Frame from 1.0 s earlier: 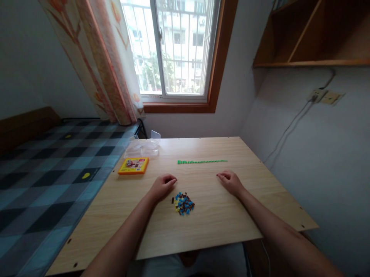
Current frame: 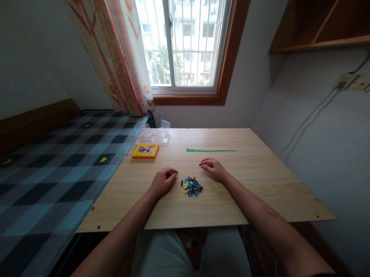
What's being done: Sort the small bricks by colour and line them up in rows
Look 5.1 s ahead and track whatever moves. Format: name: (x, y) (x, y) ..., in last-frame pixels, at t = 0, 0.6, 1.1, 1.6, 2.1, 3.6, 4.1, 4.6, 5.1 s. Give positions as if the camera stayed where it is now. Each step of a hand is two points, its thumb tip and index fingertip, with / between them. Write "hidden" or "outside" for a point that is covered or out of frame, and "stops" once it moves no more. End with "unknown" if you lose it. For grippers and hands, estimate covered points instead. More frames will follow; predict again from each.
long brown brick: (182, 183) (182, 183) (182, 183) (182, 183) (182, 183) (180, 169) stops
left hand: (176, 175)/(178, 174) (175, 174)/(177, 174) (174, 174)/(176, 175) (173, 173)/(175, 174) (178, 176)/(178, 178) (180, 168)/(175, 169) (180, 164)/(175, 168) stops
right hand: (202, 166)/(199, 166) (204, 165)/(201, 165) (201, 171)/(198, 172) (201, 169)/(198, 170) (199, 174)/(196, 175) (197, 178)/(194, 179) (197, 175)/(195, 177) (197, 172)/(193, 172) (201, 166)/(197, 165)

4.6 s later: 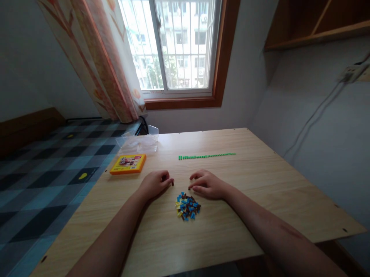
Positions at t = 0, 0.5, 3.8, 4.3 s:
right hand: (193, 190)/(188, 190) (198, 183)/(193, 181) (326, 203)/(320, 196) (273, 201)/(263, 189)

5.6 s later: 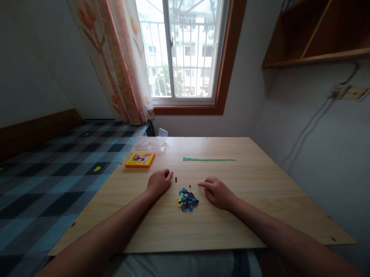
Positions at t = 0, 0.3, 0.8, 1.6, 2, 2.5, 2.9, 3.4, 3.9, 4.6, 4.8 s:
small brown brick: (190, 186) (190, 185) (189, 178) (185, 178) stops
medium brown brick: hidden hidden hidden hidden hidden hidden (186, 192) (186, 192) (191, 185) (192, 178) (192, 178)
left hand: (172, 172)/(169, 180) (173, 173)/(169, 181) (176, 172)/(169, 179) (178, 176)/(176, 179) (183, 185)/(178, 187) (184, 190)/(178, 189) (184, 187)/(176, 188) (182, 188)/(176, 188) (183, 191)/(185, 193) (180, 188)/(189, 187) (178, 189)/(189, 191)
right hand: (206, 190)/(197, 186) (200, 188)/(190, 185) (196, 181)/(189, 178) (195, 183)/(187, 179) (195, 191)/(186, 193) (196, 192)/(186, 193) (198, 191)/(187, 193) (197, 189)/(187, 190) (198, 184)/(191, 185) (200, 187)/(193, 189) (200, 188)/(193, 190)

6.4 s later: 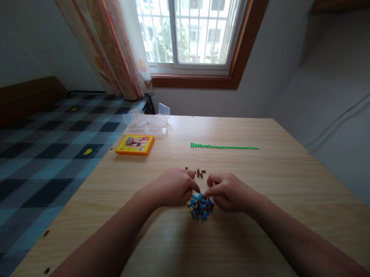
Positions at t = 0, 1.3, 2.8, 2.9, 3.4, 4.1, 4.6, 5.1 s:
left hand: (189, 191)/(199, 194) (187, 181)/(197, 185) (183, 168)/(189, 172) (186, 171)/(192, 174) (197, 195)/(191, 193) (194, 192)/(190, 191) (192, 201)/(202, 207) (191, 193)/(202, 195)
right hand: (216, 194)/(204, 200) (217, 192)/(205, 197) (214, 191)/(208, 192) (212, 201)/(213, 201) (209, 200)/(218, 200) (212, 201)/(208, 205) (215, 200)/(212, 205) (214, 203)/(207, 206)

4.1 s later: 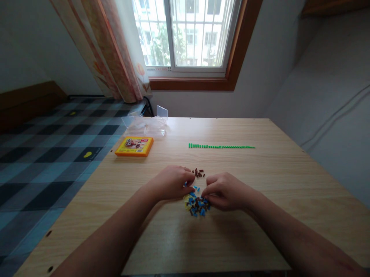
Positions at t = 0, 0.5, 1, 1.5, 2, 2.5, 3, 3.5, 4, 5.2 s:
left hand: (192, 190)/(188, 190) (190, 199)/(200, 205) (188, 191)/(199, 193) (188, 190)/(198, 191) (187, 188)/(196, 191) (187, 196)/(196, 203) (188, 196)/(201, 199) (188, 196)/(201, 200) (184, 173)/(189, 175) (184, 170)/(185, 174)
right hand: (209, 199)/(205, 202) (212, 198)/(209, 202) (211, 200)/(205, 203) (209, 197)/(201, 198) (209, 194)/(200, 194) (212, 201)/(203, 204) (209, 188)/(205, 189) (211, 194)/(209, 198) (214, 190)/(210, 194) (217, 199)/(214, 204)

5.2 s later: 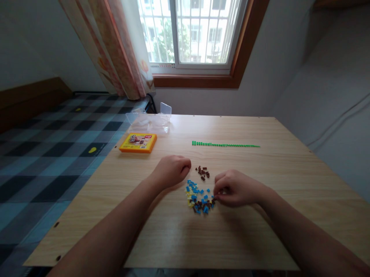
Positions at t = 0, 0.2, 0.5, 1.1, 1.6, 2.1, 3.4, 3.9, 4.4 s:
small blue brick: (212, 197) (212, 197) (213, 197) (206, 188) stops
right hand: (220, 197)/(217, 201) (219, 193)/(215, 198) (218, 196)/(214, 200) (213, 194)/(208, 196) (216, 204)/(209, 206) (218, 200)/(210, 201) (215, 202)/(211, 204) (216, 183)/(208, 183) (215, 195)/(210, 197)

